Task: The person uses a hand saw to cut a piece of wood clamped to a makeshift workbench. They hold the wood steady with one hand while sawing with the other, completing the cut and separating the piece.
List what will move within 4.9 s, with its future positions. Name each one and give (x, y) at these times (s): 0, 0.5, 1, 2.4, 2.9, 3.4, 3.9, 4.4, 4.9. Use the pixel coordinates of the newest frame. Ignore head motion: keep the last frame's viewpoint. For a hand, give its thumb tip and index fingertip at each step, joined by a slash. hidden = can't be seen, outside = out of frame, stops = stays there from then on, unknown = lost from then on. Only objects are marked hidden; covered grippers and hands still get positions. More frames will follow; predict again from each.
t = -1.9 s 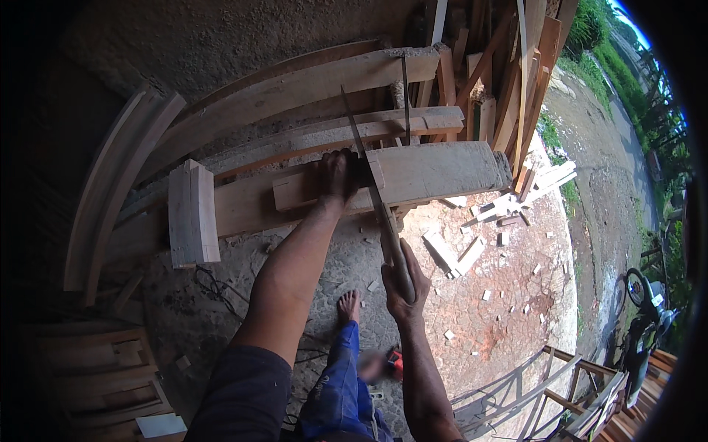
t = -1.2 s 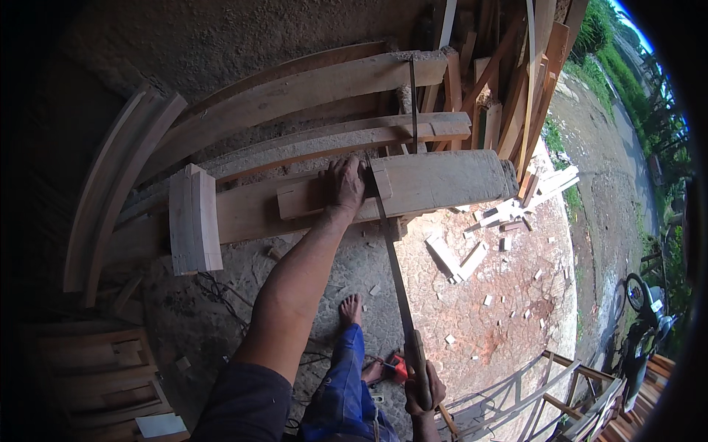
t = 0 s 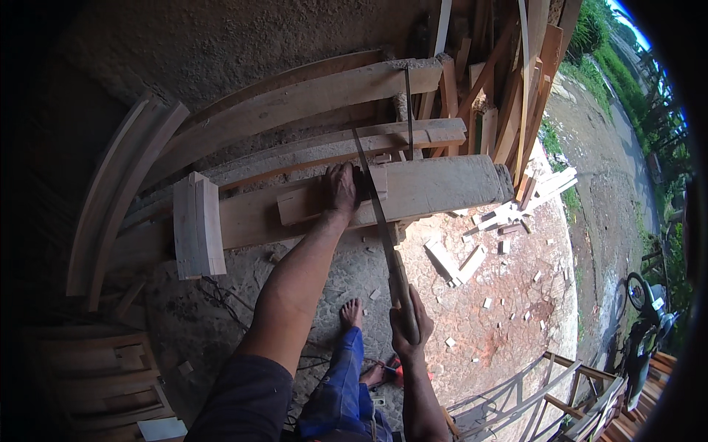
hand saw: (383, 230) (406, 233) (385, 250) (460, 209) (411, 244) (393, 250) (390, 256) (389, 253) (388, 243)
short wooden board: (332, 196) (330, 194) (327, 196) (316, 186) (324, 199) stops
left hand: (351, 178)/(349, 172) (355, 170)/(351, 173) (354, 176)/(346, 172) (347, 196)/(350, 169) (356, 215)/(346, 179) (356, 181)/(351, 178) (359, 173)/(351, 175) stops
right hand: (390, 311)/(409, 288) (404, 321)/(427, 299) (394, 330)/(413, 303) (446, 325)/(477, 301) (417, 351)/(442, 325) (400, 348)/(424, 322) (397, 350)/(421, 325) (398, 347)/(420, 322) (395, 323)/(418, 298)

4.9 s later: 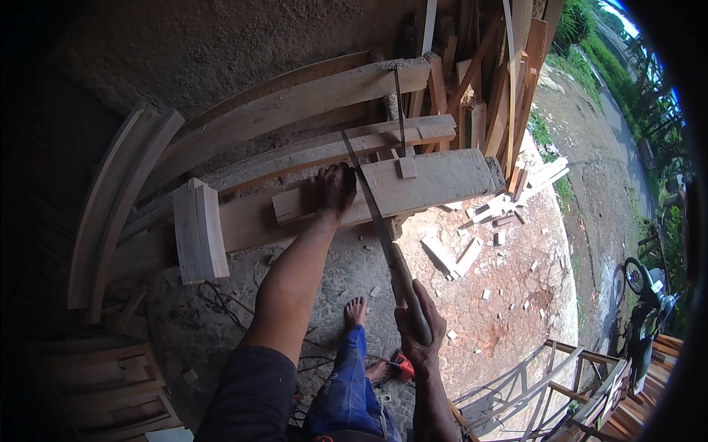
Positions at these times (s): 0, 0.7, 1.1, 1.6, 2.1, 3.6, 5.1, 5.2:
hand saw: (385, 236) (394, 270) (383, 238) (382, 235) (381, 236) (378, 207) (429, 240) (417, 223)
left hand: (352, 172)/(346, 173) (350, 173)/(344, 172) (347, 173)/(342, 172) (349, 172)/(343, 173) (349, 174)/(344, 172) (356, 178)/(351, 171) (359, 177)/(350, 168) (362, 192)/(351, 168)
right hand: (397, 314)/(417, 287) (409, 357)/(431, 335) (397, 318)/(417, 293) (397, 314)/(414, 290) (394, 317)/(412, 295) (384, 286)/(404, 261) (417, 328)/(444, 309) (419, 330)/(444, 309)

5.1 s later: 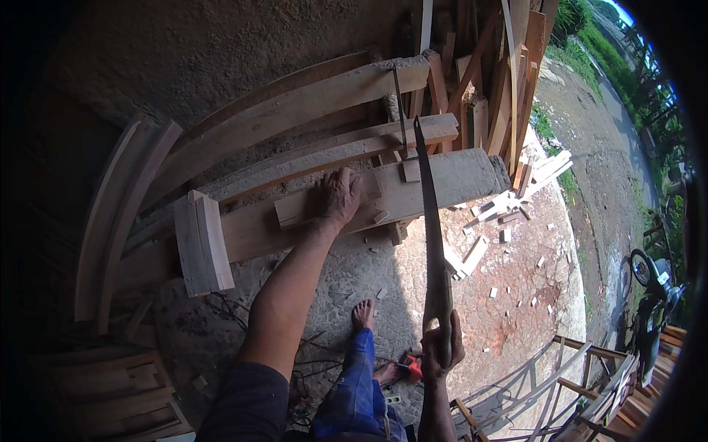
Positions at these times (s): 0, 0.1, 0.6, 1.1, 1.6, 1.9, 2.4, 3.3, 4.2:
hand saw: (435, 245) (423, 229) (391, 256) (392, 268) (406, 297) (382, 246) (399, 249) (560, 238) (510, 203)
short wooden board: (327, 199) (327, 199) (317, 207) (325, 210) (328, 214) (323, 211) (325, 213) (390, 193) (372, 201)
left hand: (362, 183)/(352, 174) (366, 198)/(354, 173) (352, 215)/(345, 181) (348, 215)/(344, 192) (348, 217)/(343, 194) (345, 214)/(344, 190) (353, 216)/(349, 188) (421, 197)/(404, 161) (402, 233)/(414, 192)
right hand: (424, 335)/(451, 315) (427, 338)/(452, 316) (406, 347)/(427, 316) (404, 354)/(426, 319) (415, 373)/(434, 340) (393, 330)/(412, 295) (424, 348)/(436, 308) (529, 408)/(556, 359) (426, 254)/(431, 250)

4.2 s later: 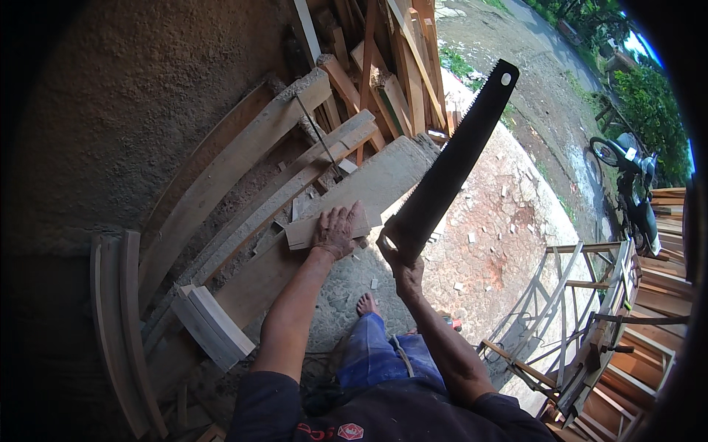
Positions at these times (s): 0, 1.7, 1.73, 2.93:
hand saw: (445, 177) (416, 251) (414, 248) (356, 271)
short wooden board: (326, 227) (290, 253) (289, 253) (285, 255)
left hand: (364, 240)/(358, 202) (300, 258)/(301, 227) (296, 262)/(299, 230) (296, 219)/(293, 221)
right hand: (390, 252)/(392, 246) (431, 308)/(452, 273) (433, 308)/(451, 276) (403, 327)/(408, 300)

